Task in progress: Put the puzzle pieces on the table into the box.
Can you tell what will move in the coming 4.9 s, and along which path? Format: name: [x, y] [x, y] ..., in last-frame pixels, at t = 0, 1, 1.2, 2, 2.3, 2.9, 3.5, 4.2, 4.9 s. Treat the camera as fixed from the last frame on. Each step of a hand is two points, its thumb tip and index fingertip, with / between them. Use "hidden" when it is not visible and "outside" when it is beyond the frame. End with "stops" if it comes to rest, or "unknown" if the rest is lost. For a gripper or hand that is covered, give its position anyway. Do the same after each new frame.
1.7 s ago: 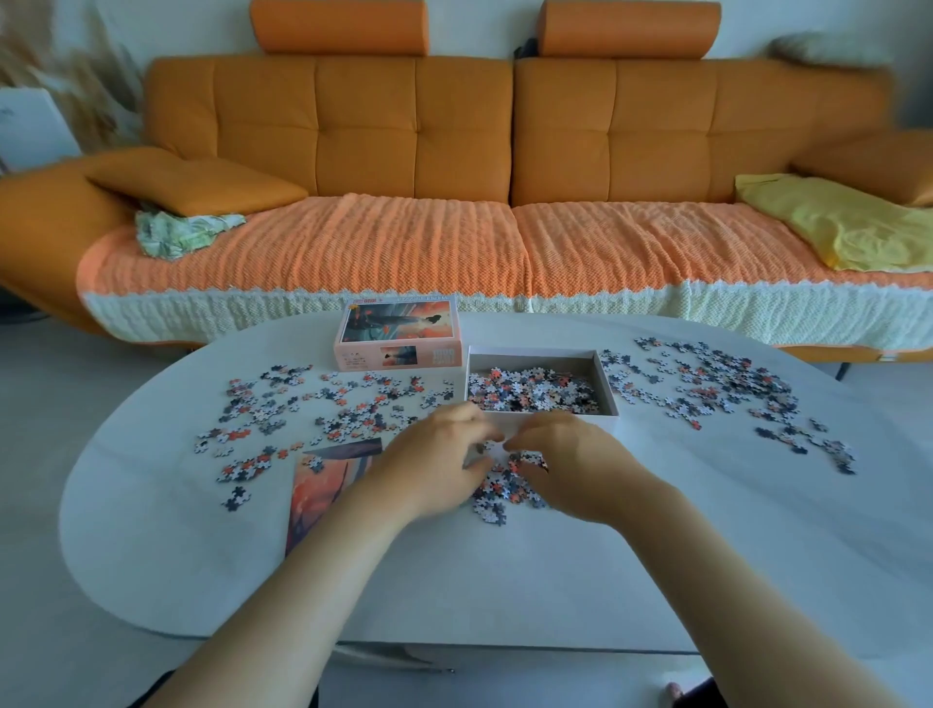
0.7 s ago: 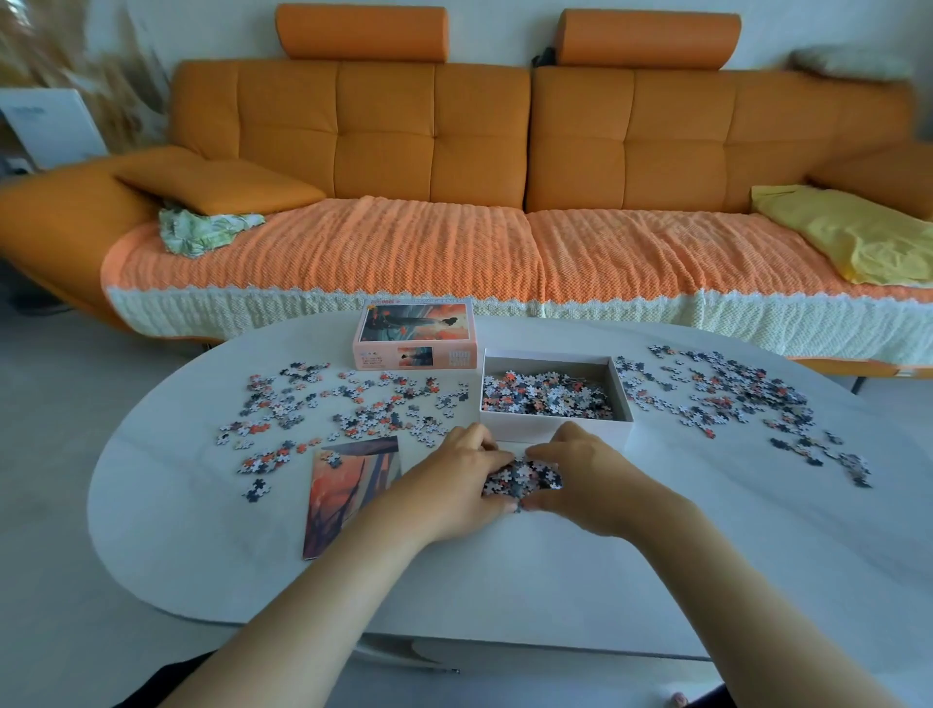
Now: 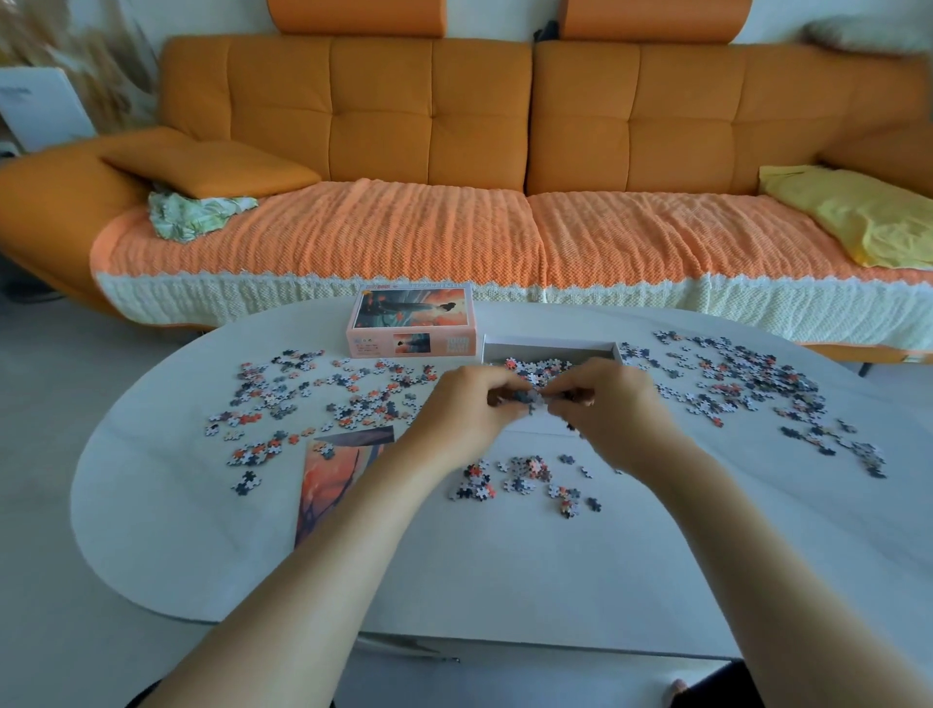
small pile of puzzle pieces: [534, 397] [527, 483] [527, 483] [554, 489] [564, 487] [556, 490] [535, 490] [527, 474] [542, 378]
left hand: [526, 402]/[534, 389] [521, 393]/[527, 374] [499, 437]/[506, 421] [538, 478]/[538, 452] [581, 505]/[569, 447] [532, 487]/[556, 458] [520, 497]/[535, 445] [525, 478]/[520, 462] [538, 385]/[541, 363]
right hand: [554, 402]/[543, 393] [563, 389]/[548, 385] [536, 445]/[515, 438] [602, 460]/[554, 452] [642, 459]/[602, 458] [600, 479]/[568, 471] [547, 502]/[539, 470] [544, 475]/[529, 469] [563, 377]/[546, 369]

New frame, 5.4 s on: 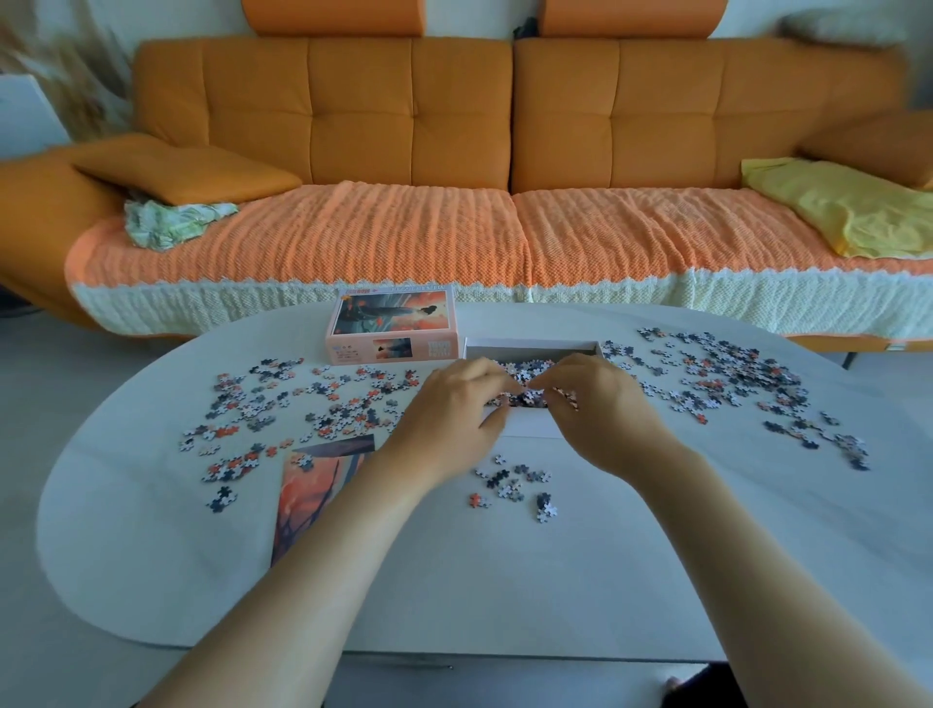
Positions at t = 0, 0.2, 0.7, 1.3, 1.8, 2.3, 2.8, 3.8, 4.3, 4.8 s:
small pile of puzzle pieces: [512, 486] [512, 486] [511, 482] [512, 485] [507, 486] [509, 480] [516, 378] [512, 483] [510, 484] [527, 381]
left hand: [508, 401]/[520, 387] [511, 444]/[517, 432] [509, 494]/[520, 457] [497, 496]/[504, 473] [505, 494]/[508, 473] [506, 491]/[510, 476] [511, 376]/[512, 371] [507, 487]/[508, 476] [488, 466]/[501, 464] [500, 390]/[515, 381]
right hand: [549, 388]/[527, 385] [531, 457]/[509, 444] [535, 492]/[518, 468] [527, 499]/[517, 460] [509, 506]/[509, 478] [520, 494]/[513, 483] [530, 378]/[520, 368] [522, 485]/[515, 483] [529, 482]/[514, 485] [549, 379]/[543, 379]

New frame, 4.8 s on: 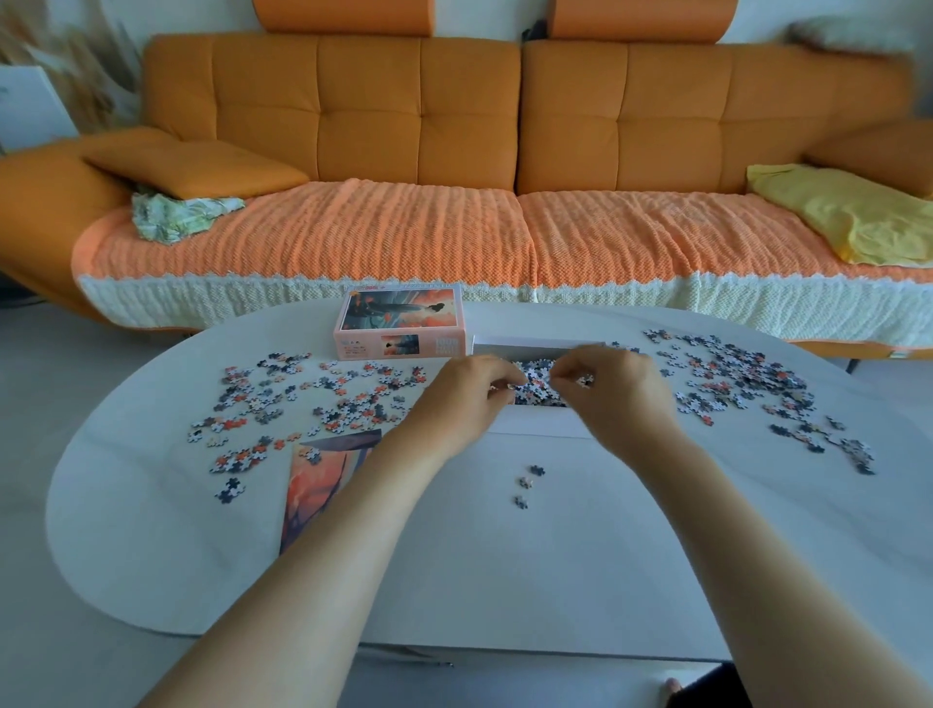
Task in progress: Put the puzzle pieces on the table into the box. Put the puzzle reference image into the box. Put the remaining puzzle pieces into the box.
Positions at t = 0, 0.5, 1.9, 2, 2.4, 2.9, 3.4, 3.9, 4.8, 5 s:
puzzle reference picture card: [328, 485] [328, 485] [328, 485] [328, 485] [328, 485] [381, 532] [446, 510] [556, 487] [661, 482] [661, 482]
small pile of puzzle pieces: [536, 380] [524, 490] [527, 388] hidden hidden hidden hidden hidden hidden hidden
left hand: [509, 387]/[524, 379] [528, 476]/[526, 458] [520, 389]/[517, 385] [516, 392]/[518, 379] [411, 431]/[414, 420] [394, 512]/[413, 488] [413, 473]/[415, 457] [530, 509]/[543, 491] [330, 447]/[282, 390] [335, 447]/[304, 386]
right hand: [558, 377]/[552, 378] [538, 467]/[526, 462] [534, 404]/[525, 400] [540, 407]/[530, 403] [447, 459]/[424, 450] [429, 493]/[409, 480] [468, 492]/[454, 465] [545, 491]/[537, 469] [361, 414]/[383, 367] [372, 395]/[411, 366]

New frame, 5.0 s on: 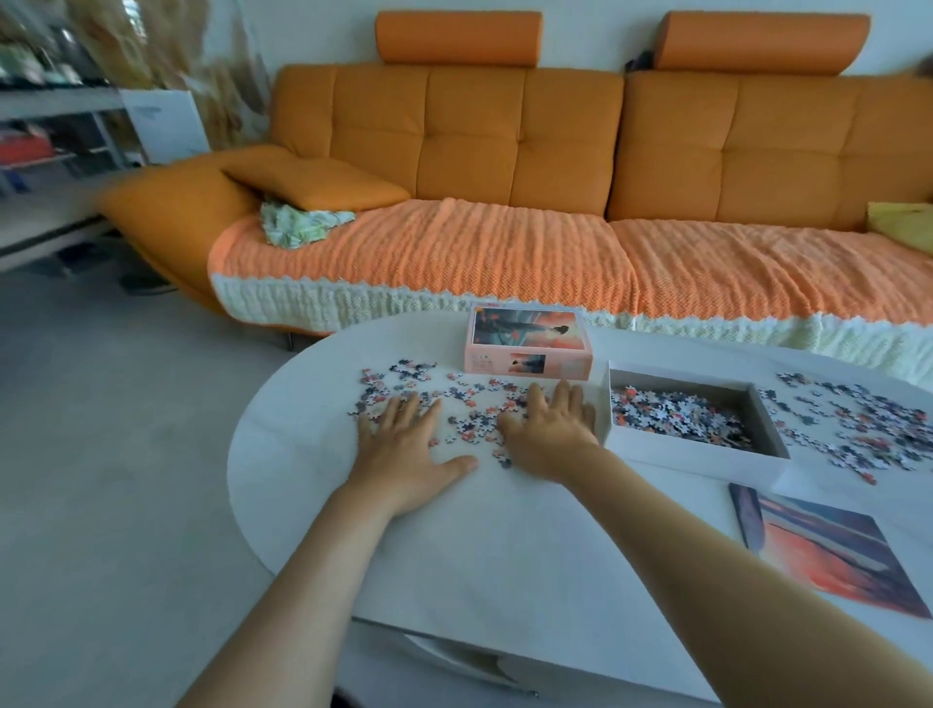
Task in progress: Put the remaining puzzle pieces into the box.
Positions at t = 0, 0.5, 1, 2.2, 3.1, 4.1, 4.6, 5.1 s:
large pile of puzzle pieces: [455, 410] [447, 413] [431, 428] [454, 449] [459, 466] [597, 534] [621, 541] [621, 541]
left hand: [476, 457]/[441, 394] [444, 411]/[411, 374] [440, 428]/[414, 386] [390, 386]/[379, 353] [441, 483]/[423, 402] [644, 561]/[606, 455] [550, 438]/[532, 399] [629, 462]/[625, 413]
right hand: [506, 410]/[538, 385] [473, 412]/[480, 381] [442, 413]/[432, 389] [401, 380]/[399, 343] [470, 414]/[456, 396] [611, 516]/[585, 485] [703, 450]/[677, 434] [684, 457]/[651, 432]

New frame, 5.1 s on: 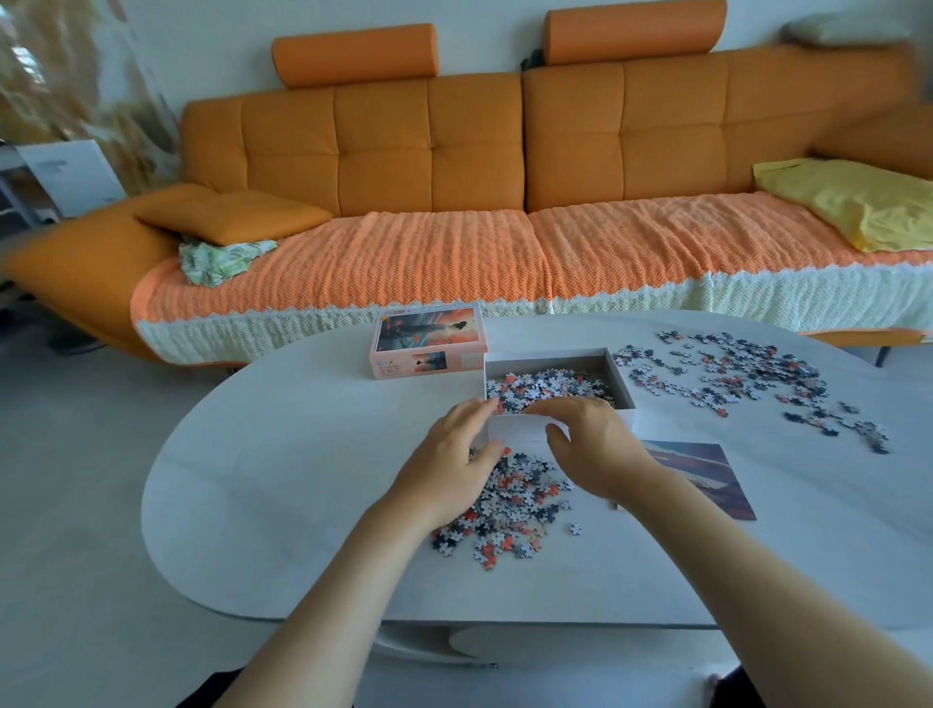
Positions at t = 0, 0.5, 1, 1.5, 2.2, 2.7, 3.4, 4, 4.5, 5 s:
open white puzzle box: [557, 388] [525, 382] stops
left hand: [501, 435]/[499, 393] [462, 418]/[456, 384] [503, 467]/[509, 438] [497, 446]/[506, 439] [488, 369]/[501, 350] [481, 394]/[496, 381] [494, 474]/[500, 438] [499, 434]/[509, 428] [506, 370]/[512, 356] [511, 394]/[510, 393]
right hand: [553, 422]/[527, 405] [535, 410]/[501, 381] [505, 480]/[498, 446] [529, 451]/[510, 441] [533, 374]/[521, 369] [534, 397]/[513, 396] [519, 482]/[510, 441] [533, 446]/[522, 450] [543, 372]/[524, 363] [527, 397]/[530, 393]

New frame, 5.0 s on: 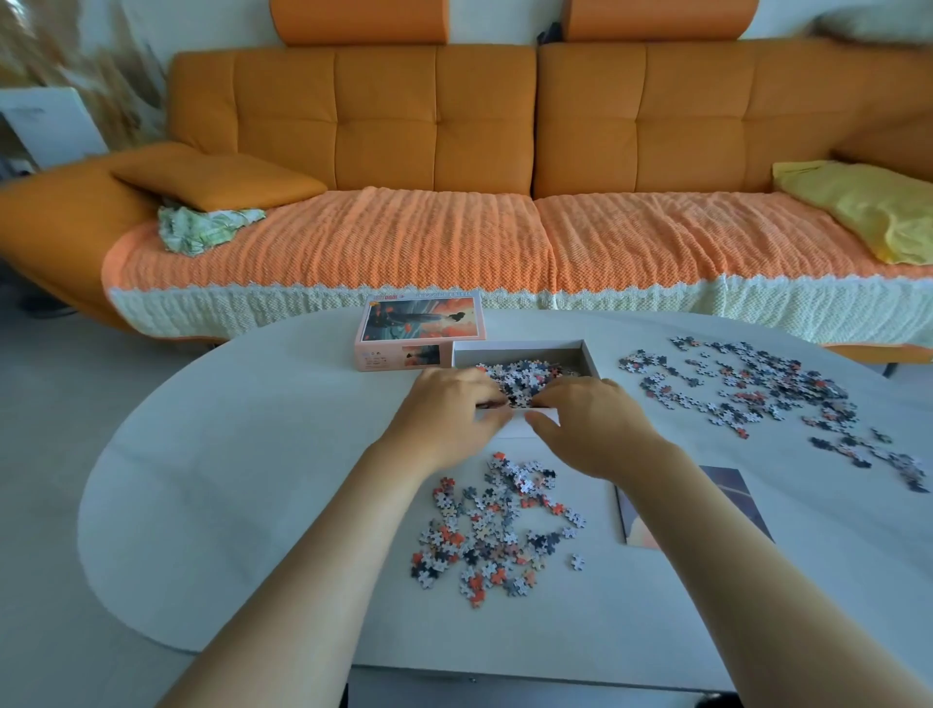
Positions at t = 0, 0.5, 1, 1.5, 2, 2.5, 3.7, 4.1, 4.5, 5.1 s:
large pile of puzzle pieces: [494, 528] [494, 528] [491, 535] [509, 530] [489, 504] [498, 485] [501, 519] [501, 519] [498, 521] [528, 513]
left hand: [511, 401]/[509, 398] [510, 409]/[514, 369] [476, 478]/[486, 449] [492, 605]/[485, 471] [481, 540]/[474, 457] [483, 487]/[486, 477] [494, 399]/[516, 374] [477, 452]/[484, 428] [457, 547]/[460, 478] [532, 517]/[507, 450]
right hand: [529, 405]/[532, 399] [535, 405]/[523, 384] [529, 475]/[481, 452] [556, 567]/[522, 466] [498, 527]/[503, 452] [512, 478]/[502, 465] [527, 404]/[515, 407] [504, 450]/[474, 445] [516, 474]/[476, 472] [576, 464]/[531, 451]

